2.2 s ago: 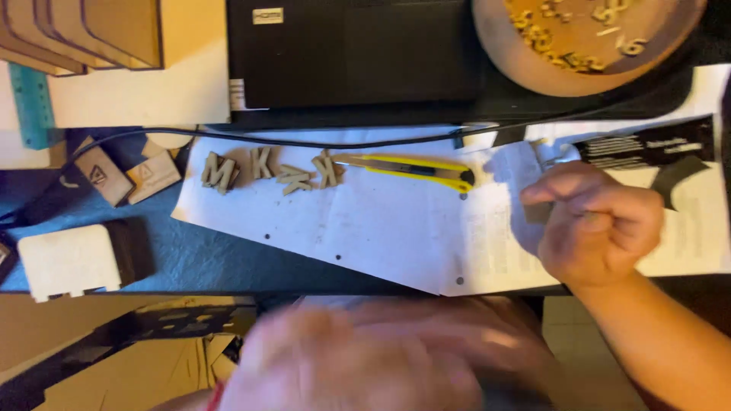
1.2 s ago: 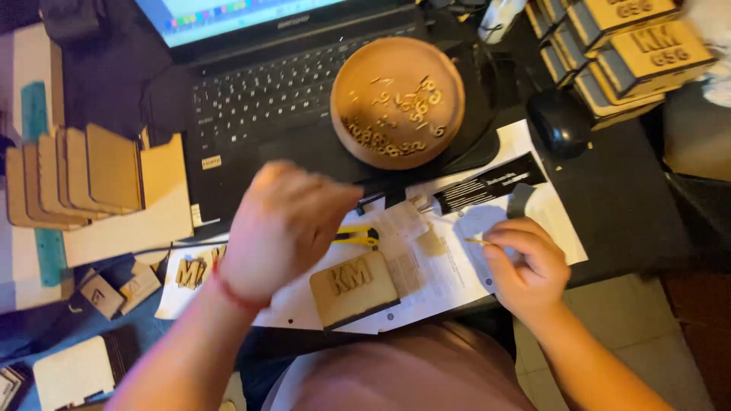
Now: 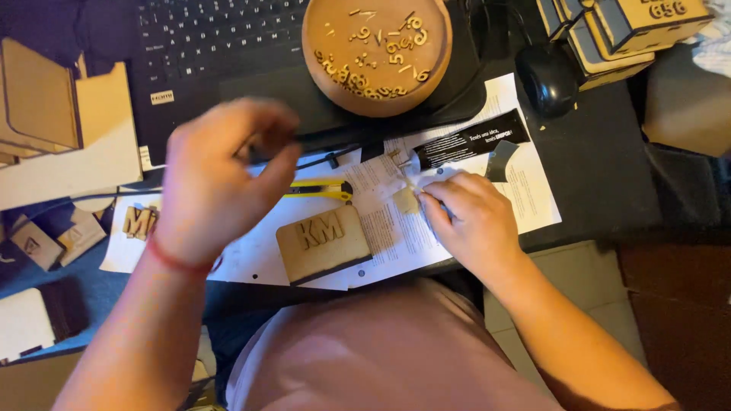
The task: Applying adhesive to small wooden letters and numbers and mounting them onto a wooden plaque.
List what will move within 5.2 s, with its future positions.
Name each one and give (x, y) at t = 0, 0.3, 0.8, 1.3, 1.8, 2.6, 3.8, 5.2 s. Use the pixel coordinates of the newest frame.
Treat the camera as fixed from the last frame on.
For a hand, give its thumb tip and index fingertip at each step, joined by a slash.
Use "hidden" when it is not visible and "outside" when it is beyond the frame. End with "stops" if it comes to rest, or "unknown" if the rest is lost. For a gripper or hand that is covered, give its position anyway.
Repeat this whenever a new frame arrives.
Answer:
thin wooden glue applicator stick: (411, 188) (399, 176) (398, 181) (398, 184) (407, 178) (398, 182) (410, 193) (377, 266)
small wooden number 6: hidden (234, 230) (218, 245) (213, 250) (213, 254) (214, 259) (221, 262) (336, 272)
left hand: (289, 148)/(297, 130) (232, 239)/(232, 222) (214, 256)/(215, 239) (211, 258)/(211, 245) (210, 263)/(211, 249) (211, 269)/(211, 252) (220, 272)/(219, 256) (334, 284)/(332, 257)
right hand: (424, 194)/(425, 191) (415, 187)/(414, 182) (412, 195)/(410, 183) (413, 197)/(411, 192) (418, 194)/(420, 186) (413, 191)/(411, 196) (422, 190)/(407, 192) (408, 280)/(406, 273)

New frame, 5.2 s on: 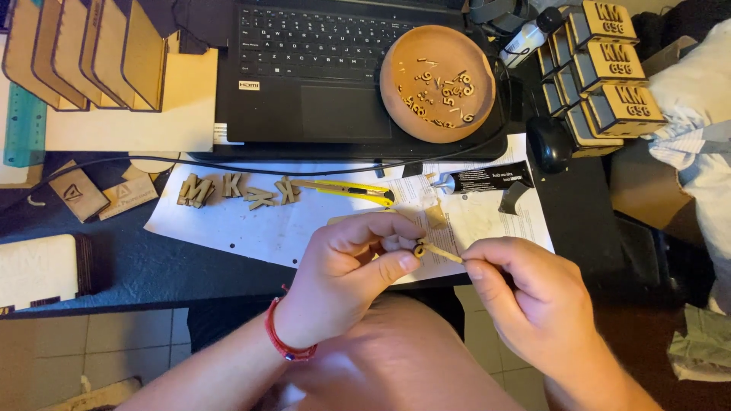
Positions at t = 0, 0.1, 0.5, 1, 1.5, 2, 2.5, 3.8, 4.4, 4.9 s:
thin wooden glue applicator stick: (445, 253) (447, 257) (455, 261) (454, 266) (455, 276) (453, 277) (455, 268) (456, 257) (460, 270) (466, 270)
small wooden number 6: (420, 249) (423, 253) (431, 259) (430, 262) (431, 267) stops
left hand: (416, 260)/(420, 236) (419, 262)/(422, 239) (425, 269)/(428, 247) (428, 272)/(427, 246) (428, 277)/(425, 254) (428, 282)/(430, 258) (422, 274)/(424, 251) (424, 279)/(436, 253) (427, 282)/(437, 259) (425, 282)/(432, 258)
right hand: (475, 265)/(470, 261) (474, 268)/(470, 265) (479, 269)/(471, 260) (480, 276)/(472, 265) (482, 278)/(475, 271) (477, 278)/(471, 268) (481, 277)/(478, 264) (481, 262)/(482, 251) (494, 272)/(491, 261) (499, 263)/(496, 259)

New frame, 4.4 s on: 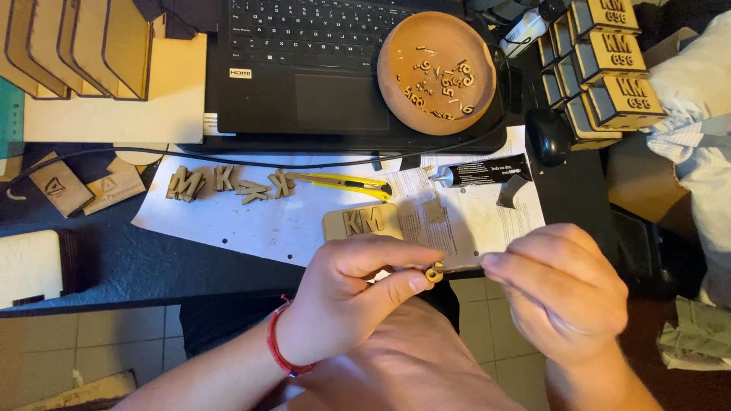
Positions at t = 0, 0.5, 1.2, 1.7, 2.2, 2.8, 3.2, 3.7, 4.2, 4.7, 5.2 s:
wooden plaque with KM letters: (362, 223) (362, 223) (362, 223) (362, 223) (362, 223) (369, 217) (369, 213) (366, 208) stops
thin wooden glue applicator stick: (460, 268) (467, 268) (456, 263) (433, 241) (393, 281) (369, 279) (371, 278) (376, 284) (370, 279) (379, 284) (369, 278)
small wooden number 6: (434, 273) (429, 269) (426, 265) (337, 255) hidden hidden hidden (358, 237) stops
left hand: (426, 280)/(437, 257) (424, 280)/(431, 256) (421, 278)/(425, 251) (340, 262)/(340, 250) (357, 249)/(353, 242) (359, 247)/(357, 238) (359, 248)/(361, 236) (349, 258)/(349, 242) (353, 258)/(353, 238) (342, 246)/(350, 229) (348, 244)/(355, 230)
right hand: (495, 271)/(491, 258) (500, 261)/(497, 257) (490, 258)/(488, 254) (450, 236)/(447, 237) (411, 259)/(408, 264) (387, 265)/(385, 265) (388, 262)/(388, 268) (396, 264)/(393, 273) (391, 259)/(391, 269) (400, 263)/(396, 272) (391, 257)/(388, 268)

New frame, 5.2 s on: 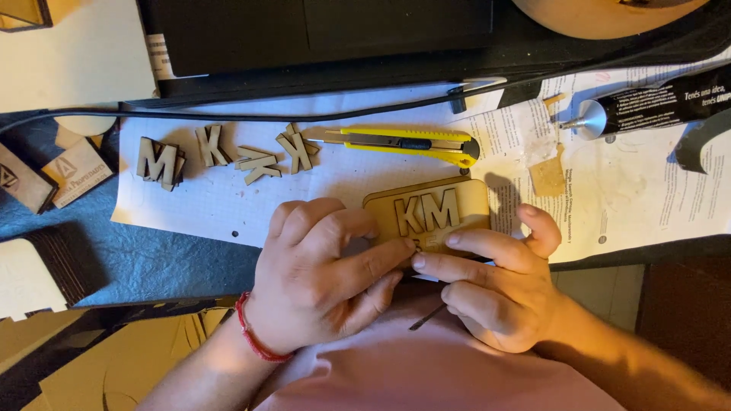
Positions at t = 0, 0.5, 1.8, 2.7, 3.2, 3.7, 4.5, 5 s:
wooden plaque with KM letters: (427, 220) (428, 221) (426, 220) (427, 219) (431, 220) (449, 255) stops
thin wooden glue applicator stick: (428, 316) (427, 315) (430, 314) (431, 316) (432, 311) (489, 247) (577, 150) (561, 170)
small wooden number 6: (415, 244) (415, 245) (414, 244) (416, 245) (416, 244) (422, 262) stops
left hand: (397, 274)/(410, 245) (396, 273)/(410, 245) (399, 283)/(411, 247) (400, 281)/(411, 249) (403, 278)/(418, 245) (374, 282)/(358, 285) (340, 258)/(341, 251) (318, 245)/(321, 254)
right hand: (465, 288)/(458, 298) (474, 288)/(458, 296) (464, 296)/(462, 295) (457, 303)/(460, 297) (465, 285)/(460, 294) (643, 252)/(625, 254) (595, 175)/(596, 165) (582, 198)/(576, 190)

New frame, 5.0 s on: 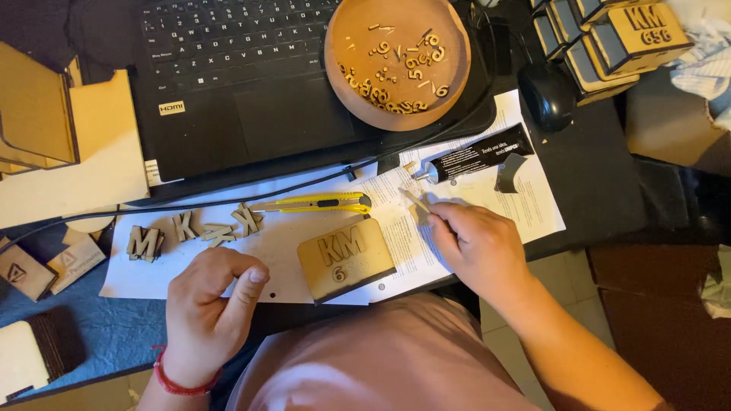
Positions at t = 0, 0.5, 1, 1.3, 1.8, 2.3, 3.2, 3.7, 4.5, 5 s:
thin wooden glue applicator stick: (418, 202) (421, 191) (414, 186) (410, 189) (407, 193) (437, 215) (553, 302) (527, 271) (550, 245) (503, 279)
small wooden number 5: hidden hidden hidden hidden hidden hidden hidden hidden (467, 229) (511, 347)
left hand: (257, 268)/(262, 281) (258, 271)/(260, 288) (361, 243)/(358, 218) (402, 222)/(371, 211) (391, 219)/(376, 211) (385, 218)/(378, 212) (399, 42)/(364, 64) (384, 62)/(404, 73) (462, 229)/(468, 213) (513, 367)/(530, 386)
right hand: (435, 217)/(432, 213) (437, 207)/(433, 199) (429, 207)/(426, 196) (428, 208)/(422, 197) (435, 205)/(422, 206) (462, 219)/(447, 222) (552, 279)/(539, 281) (539, 282)/(522, 262) (550, 278)/(558, 271) (503, 335)/(512, 311)

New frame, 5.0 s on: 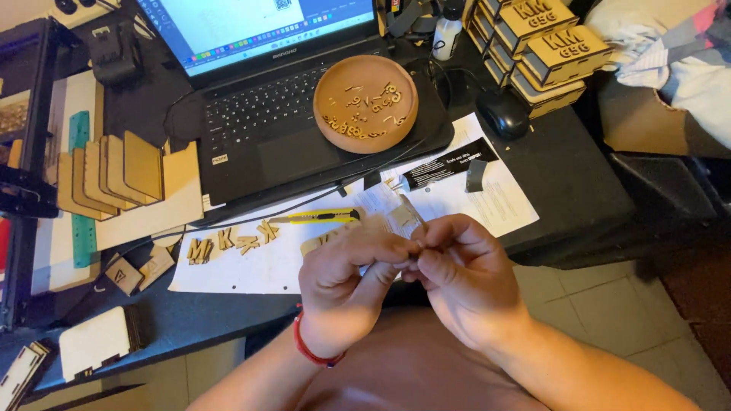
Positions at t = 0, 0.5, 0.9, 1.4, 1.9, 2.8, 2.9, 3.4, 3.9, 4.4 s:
thin wooden glue applicator stick: (418, 219) (406, 236) (401, 249) (397, 288) (392, 278) (392, 276) (389, 277) (393, 280) (400, 290) (394, 292)
small wooden number 5: (413, 256) (395, 288) (381, 298) (343, 282) (359, 284) (359, 287) (359, 286) (364, 283) (374, 287) (376, 290)
left hand: (398, 254)/(402, 259) (370, 309)/(382, 294) (373, 304)/(369, 291) (343, 289)/(342, 268) (357, 294)/(354, 272) (352, 299)/(356, 275) (353, 298)/(355, 273) (359, 295)/(360, 272) (371, 299)/(367, 277) (375, 304)/(368, 282)
right hand: (423, 261)/(431, 245) (406, 299)/(414, 272) (393, 307)/(410, 289) (411, 300)/(416, 279) (405, 283)/(400, 270) (412, 287)/(404, 275) (405, 285)/(398, 275) (408, 285)/(401, 278) (420, 287)/(409, 279) (409, 292)/(403, 284)

